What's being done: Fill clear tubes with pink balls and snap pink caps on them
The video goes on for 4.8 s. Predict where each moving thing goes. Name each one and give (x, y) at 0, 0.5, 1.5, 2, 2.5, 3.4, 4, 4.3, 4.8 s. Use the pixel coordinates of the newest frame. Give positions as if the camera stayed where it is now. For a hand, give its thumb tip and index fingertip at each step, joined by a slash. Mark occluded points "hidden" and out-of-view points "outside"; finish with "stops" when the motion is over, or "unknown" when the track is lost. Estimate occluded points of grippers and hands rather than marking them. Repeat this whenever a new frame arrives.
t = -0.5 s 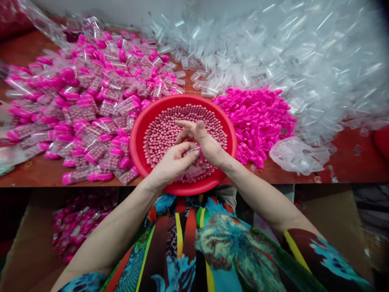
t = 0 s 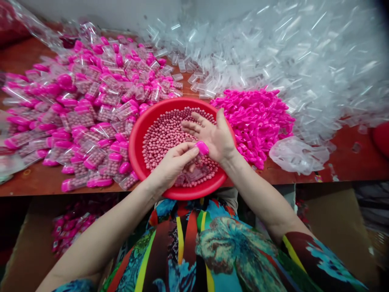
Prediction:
clear plastic tube: hidden (181, 158) (192, 142) (204, 140) (213, 139) (191, 159) (185, 163) (184, 167) (186, 164)
pink cap: hidden hidden hidden hidden hidden (210, 146) (200, 143) (192, 157) (199, 146)
right hand: (216, 108)/(190, 115) (187, 155)/(184, 156) (200, 140)/(199, 142) (260, 130)/(255, 128) (241, 154)/(239, 153) (219, 149)/(211, 143) (204, 149)/(198, 142) (197, 160)/(189, 156) (205, 151)/(197, 144)

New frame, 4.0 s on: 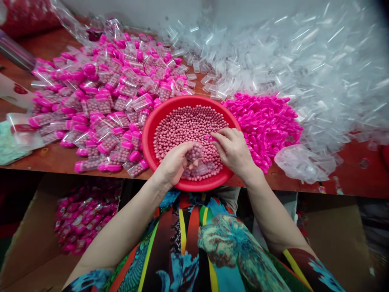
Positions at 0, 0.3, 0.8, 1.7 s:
pink cap: (209, 138) (201, 149) (208, 140) (212, 138)
left hand: (195, 146)/(201, 150) (198, 148)/(198, 154) (197, 147)/(200, 153) (203, 151)/(204, 143)
right hand: (213, 144)/(207, 137) (206, 152)/(198, 148) (213, 145)/(206, 139) (216, 143)/(209, 137)

